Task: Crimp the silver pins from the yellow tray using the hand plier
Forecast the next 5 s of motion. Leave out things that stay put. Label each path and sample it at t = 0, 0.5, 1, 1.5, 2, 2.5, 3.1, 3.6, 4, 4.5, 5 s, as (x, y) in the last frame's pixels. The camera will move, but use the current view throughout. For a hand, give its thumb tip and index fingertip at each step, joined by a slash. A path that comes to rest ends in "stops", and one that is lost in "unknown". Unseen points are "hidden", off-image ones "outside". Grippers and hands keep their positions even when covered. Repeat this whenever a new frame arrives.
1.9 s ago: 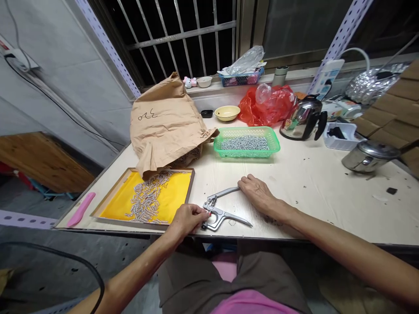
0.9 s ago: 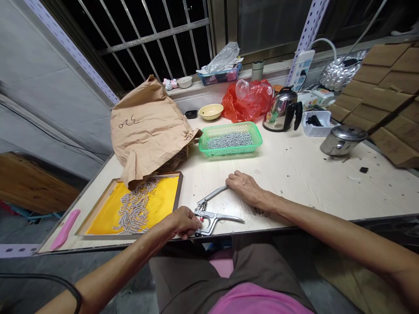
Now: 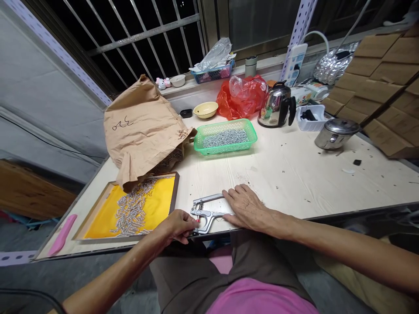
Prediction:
silver hand crimping plier: (211, 213) (221, 209) (223, 213) (210, 200) (208, 211) (207, 212) (207, 212) (208, 206) (192, 212) (192, 212) (202, 207)
small silver pin: hidden hidden hidden hidden hidden hidden hidden hidden (167, 198) (149, 205) (202, 215)
left hand: (207, 224)/(194, 230) (221, 214)/(222, 203) (222, 215)/(222, 213) (221, 212)/(225, 206) (233, 222)/(236, 212) (160, 214)/(164, 213) (142, 193)/(146, 195) (143, 193)/(146, 194) (168, 197)/(168, 197) (150, 204)/(147, 205) (204, 212)/(201, 216)
right hand: (226, 216)/(223, 194) (229, 220)/(229, 201) (227, 218)/(231, 213) (225, 203)/(227, 197) (214, 193)/(212, 192) (186, 210)/(184, 212) (212, 143)/(210, 135) (225, 205)/(225, 209) (188, 196)/(187, 193) (152, 197)/(151, 201) (226, 201)/(224, 202)

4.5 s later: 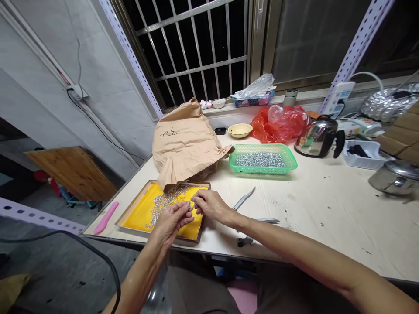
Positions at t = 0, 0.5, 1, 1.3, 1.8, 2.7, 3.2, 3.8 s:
silver hand crimping plier: (250, 222) (249, 219) (256, 218) (257, 219) (257, 220) (261, 222) (265, 221) (275, 219)
small silver pin: (191, 205) (239, 229) (241, 232) (242, 234) (243, 236) (245, 240) hidden hidden
left hand: (194, 205)/(189, 205) (243, 226)/(237, 230) (245, 229)/(237, 237) (243, 234)/(242, 238) (246, 236)/(243, 240) (250, 240)/(245, 247) (252, 231)/(247, 228) (264, 226)/(262, 207)
right hand: (195, 198)/(192, 202) (265, 221)/(261, 221) (274, 219)/(272, 224) (274, 219)/(273, 224) (276, 220)/(273, 225) (266, 226)/(251, 201) (264, 226)/(263, 212) (279, 228)/(275, 215)

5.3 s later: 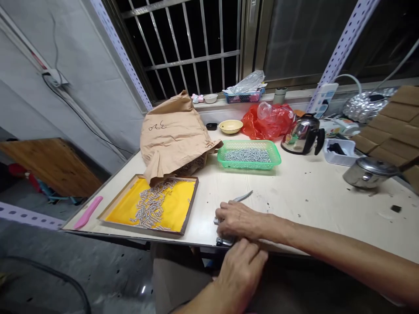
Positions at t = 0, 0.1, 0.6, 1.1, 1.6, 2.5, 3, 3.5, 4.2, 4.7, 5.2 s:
silver hand crimping plier: (233, 220) (229, 219) (229, 219) (231, 221) (233, 222) (236, 221) (235, 221) (241, 219) (245, 218) (241, 212) (231, 208)
left hand: (257, 254)/(264, 249) (233, 244)/(241, 241) (187, 202)/(189, 208) (185, 206)/(185, 209) (221, 227)/(216, 232) (227, 231)/(215, 238) (226, 230)/(214, 238) (236, 230)/(240, 215) (248, 228)/(253, 214) (250, 216)/(243, 214) (244, 216)/(244, 208)
right hand: (225, 233)/(227, 233) (223, 239)/(227, 239) (221, 185)/(217, 185) (245, 219)/(247, 221) (249, 228)/(251, 230) (249, 230)/(249, 228) (244, 231)/(237, 199) (246, 229)/(237, 201) (255, 230)/(256, 218) (247, 216)/(252, 214) (245, 215)/(245, 203)

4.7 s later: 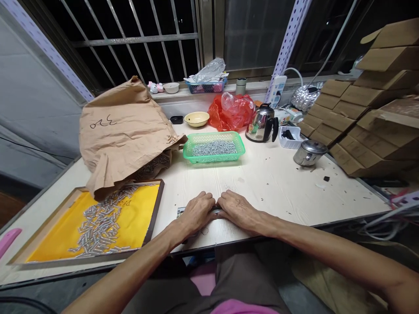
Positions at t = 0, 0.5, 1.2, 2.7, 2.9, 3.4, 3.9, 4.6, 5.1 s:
silver hand crimping plier: (211, 211) (201, 208) (196, 219) (189, 225) (189, 225) (189, 225) (192, 222) (196, 219) (195, 224)
small silver pin: hidden hidden hidden (129, 217) (120, 217) (103, 227) (174, 231) (181, 233) (182, 240)
left hand: (220, 214)/(213, 213) (215, 214)/(214, 206) (226, 250)/(231, 243) unknown
right hand: (217, 214)/(222, 211) (214, 214)/(214, 200) (182, 232)/(183, 232) (133, 216)/(136, 228) (118, 221)/(123, 226) (120, 226)/(126, 231) (199, 224)/(200, 226) (217, 221)/(216, 226) (213, 227)/(212, 216)

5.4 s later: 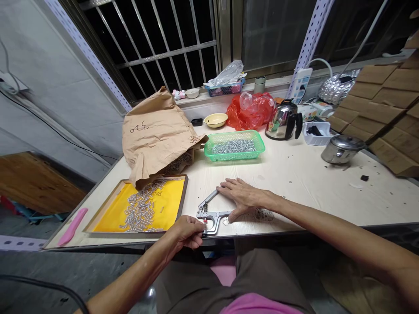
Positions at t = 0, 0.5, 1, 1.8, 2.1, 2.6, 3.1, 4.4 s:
silver hand crimping plier: (217, 213) (217, 212) (223, 207) (224, 205) (215, 211) (213, 213) (208, 214) (217, 211)
left hand: (212, 226)/(204, 232) (209, 224)/(202, 232) (224, 215)/(226, 200) (230, 208)/(230, 200) (240, 220)/(242, 211) (233, 241)/(238, 237) (158, 213)/(161, 217) (209, 219)/(199, 230)
right hand: (230, 221)/(218, 189) (228, 219)/(228, 201) (235, 221)/(232, 199) (234, 205)/(234, 199) (232, 188)/(233, 189) (206, 228)/(209, 227) (208, 161)/(205, 162) (229, 212)/(231, 215)

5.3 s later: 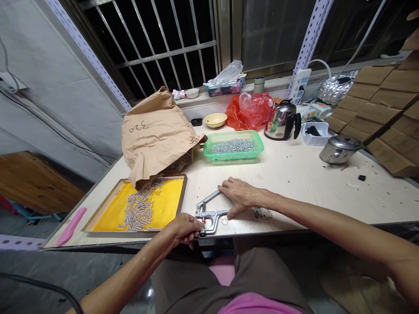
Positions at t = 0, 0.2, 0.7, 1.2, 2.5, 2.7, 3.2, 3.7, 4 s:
silver hand crimping plier: (215, 212) (215, 211) (221, 207) (224, 207) (208, 203) (210, 201) stops
left hand: (210, 225)/(198, 233) (209, 223)/(198, 234) (222, 217)/(222, 197) (229, 212)/(228, 209) (226, 209)/(229, 212) (229, 205)/(232, 207) (187, 245)/(193, 237) (145, 213)/(148, 216) (146, 205)/(150, 210)
right hand: (228, 219)/(221, 192) (228, 218)/(226, 199) (234, 221)/(230, 200) (234, 210)/(236, 208) (223, 178)/(225, 179) (225, 176)/(226, 178) (198, 231)/(201, 233) (196, 214)/(195, 220) (214, 155)/(211, 156)

